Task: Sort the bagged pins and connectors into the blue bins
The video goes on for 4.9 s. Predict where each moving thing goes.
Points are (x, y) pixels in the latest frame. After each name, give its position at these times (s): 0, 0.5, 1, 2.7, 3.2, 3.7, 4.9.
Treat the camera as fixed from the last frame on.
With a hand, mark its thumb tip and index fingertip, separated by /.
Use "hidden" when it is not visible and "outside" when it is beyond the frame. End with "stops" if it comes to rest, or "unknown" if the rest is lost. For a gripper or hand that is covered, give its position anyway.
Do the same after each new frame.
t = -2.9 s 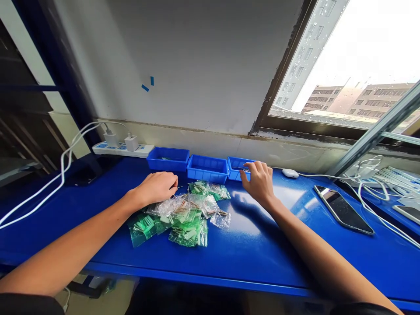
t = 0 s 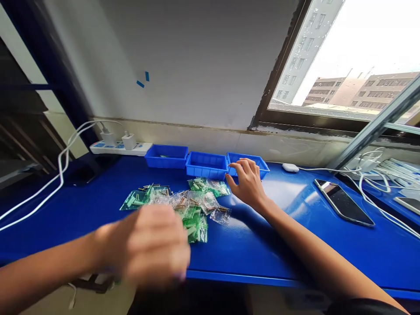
thin metal pin: hidden hidden (212, 188) hidden hidden (210, 193) (219, 184)
left hand: (177, 219)/(178, 219) (175, 188)/(172, 191) (212, 190)/(210, 194) (208, 195)/(205, 198) (204, 187)/(200, 190) (206, 192)/(202, 197) unknown
right hand: (227, 174)/(228, 167) (218, 184)/(217, 181) (212, 193)/(212, 197) unknown

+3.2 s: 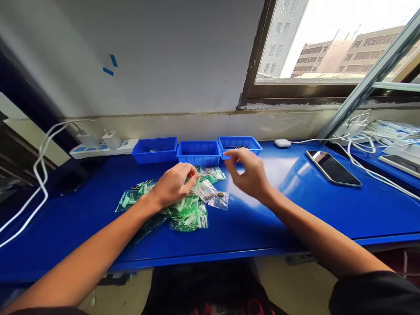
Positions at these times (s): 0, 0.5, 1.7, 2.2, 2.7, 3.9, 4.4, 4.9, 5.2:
thin metal pin: hidden (204, 181) (212, 170) (213, 172) (212, 173) (210, 173) (212, 172) (207, 177) (207, 176)
right hand: (220, 166)/(219, 159) (210, 181)/(209, 183) (217, 172)/(216, 177) (217, 172)/(217, 177) (218, 172)/(218, 178) (215, 172)/(215, 176) (215, 170)/(215, 177) (212, 176)/(210, 179) (213, 175)/(212, 180)

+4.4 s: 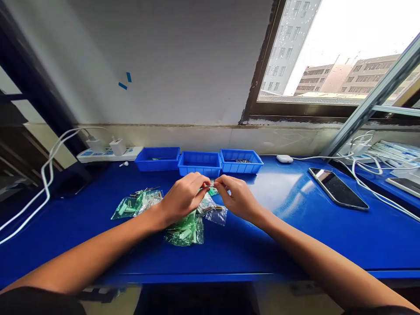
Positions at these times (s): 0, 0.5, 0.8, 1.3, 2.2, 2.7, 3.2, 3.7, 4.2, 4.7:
thin metal pin: (212, 186) (207, 190) (207, 189) (208, 189) (207, 189) (207, 187) (207, 188) (241, 162) hidden hidden
left hand: (207, 188)/(209, 188) (203, 190)/(203, 193) (202, 190)/(200, 193) (202, 192)/(200, 192) (201, 191)/(199, 193) (202, 191)/(200, 191) (201, 189)/(201, 193) (197, 186)/(198, 188) (148, 192)/(145, 190) (171, 179)/(170, 182)
right hand: (215, 183)/(215, 191) (212, 190)/(211, 193) (213, 188)/(212, 193) (213, 189)/(212, 193) (214, 190)/(212, 191) (215, 188)/(212, 190) (214, 190)/(211, 190) (244, 160)/(244, 157) (224, 180)/(222, 179) (219, 185)/(217, 186)

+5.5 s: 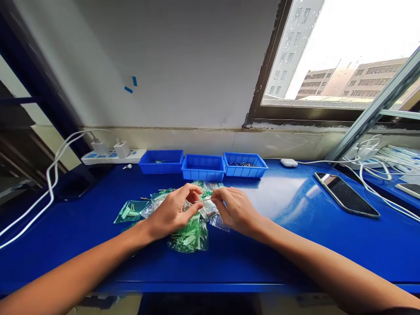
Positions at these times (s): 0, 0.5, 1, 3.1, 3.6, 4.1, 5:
thin metal pin: (207, 200) (207, 200) (206, 202) (243, 164) hidden hidden hidden
left hand: (202, 205)/(201, 197) (198, 201)/(196, 205) (199, 203)/(197, 206) (121, 166)/(121, 164) (130, 162)/(128, 165) (142, 150)/(136, 150) (162, 190)/(157, 194)
right hand: (214, 198)/(214, 204) (216, 198)/(214, 202) (212, 203)/(214, 207) (246, 164)/(247, 162) (239, 172)/(238, 170) (236, 175)/(235, 175) (227, 186)/(225, 186)

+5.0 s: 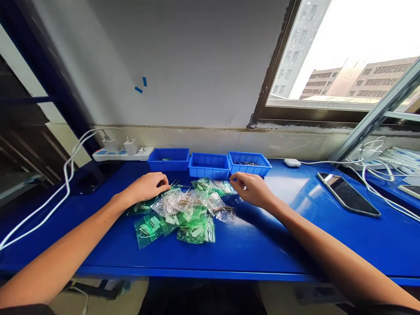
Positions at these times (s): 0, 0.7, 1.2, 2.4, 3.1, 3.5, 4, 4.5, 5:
left hand: (171, 185)/(166, 189) (171, 183)/(169, 184) (164, 182)/(162, 184) (208, 196)/(205, 198) stops
right hand: (233, 182)/(230, 182) (225, 194)/(222, 193) (224, 196)/(221, 196) (224, 195)/(223, 198) (226, 192)/(224, 196) (226, 192)/(224, 197) (222, 196)/(221, 197) stops

